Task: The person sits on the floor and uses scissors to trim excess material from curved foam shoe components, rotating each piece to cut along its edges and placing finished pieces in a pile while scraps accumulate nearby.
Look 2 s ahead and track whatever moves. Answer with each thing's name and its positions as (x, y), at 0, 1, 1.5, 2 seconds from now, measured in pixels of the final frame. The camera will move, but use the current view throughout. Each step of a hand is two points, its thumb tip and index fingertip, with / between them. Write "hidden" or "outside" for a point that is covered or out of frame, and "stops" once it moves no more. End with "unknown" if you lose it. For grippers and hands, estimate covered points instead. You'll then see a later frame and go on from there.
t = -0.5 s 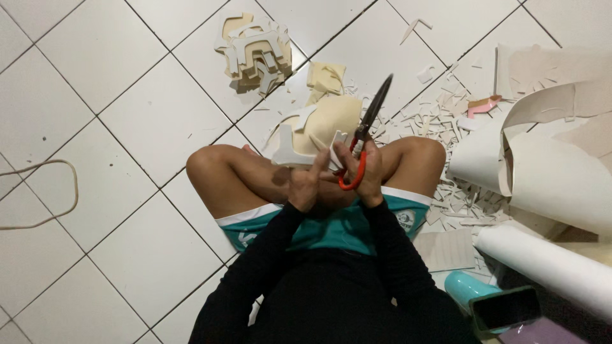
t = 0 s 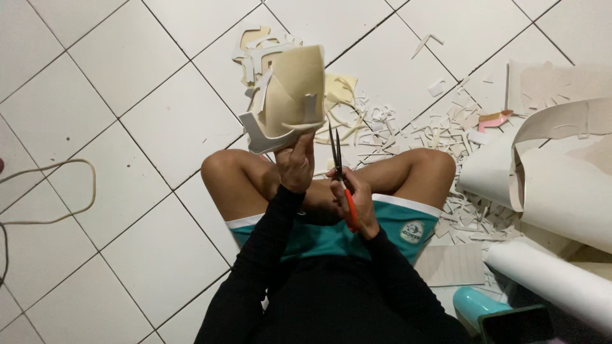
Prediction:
red-handled scissors: (339, 173) (347, 168) (331, 160) (336, 161)
cream foam sheet with white shoe component: (287, 100) (276, 96) (285, 109) (293, 117)
left hand: (306, 131)/(306, 121) (286, 127)/(282, 112) (303, 140)/(304, 133) (310, 148)/(310, 139)
right hand: (334, 180)/(332, 177) (353, 177)/(333, 178) (330, 173)/(317, 170) (335, 168)/(323, 169)

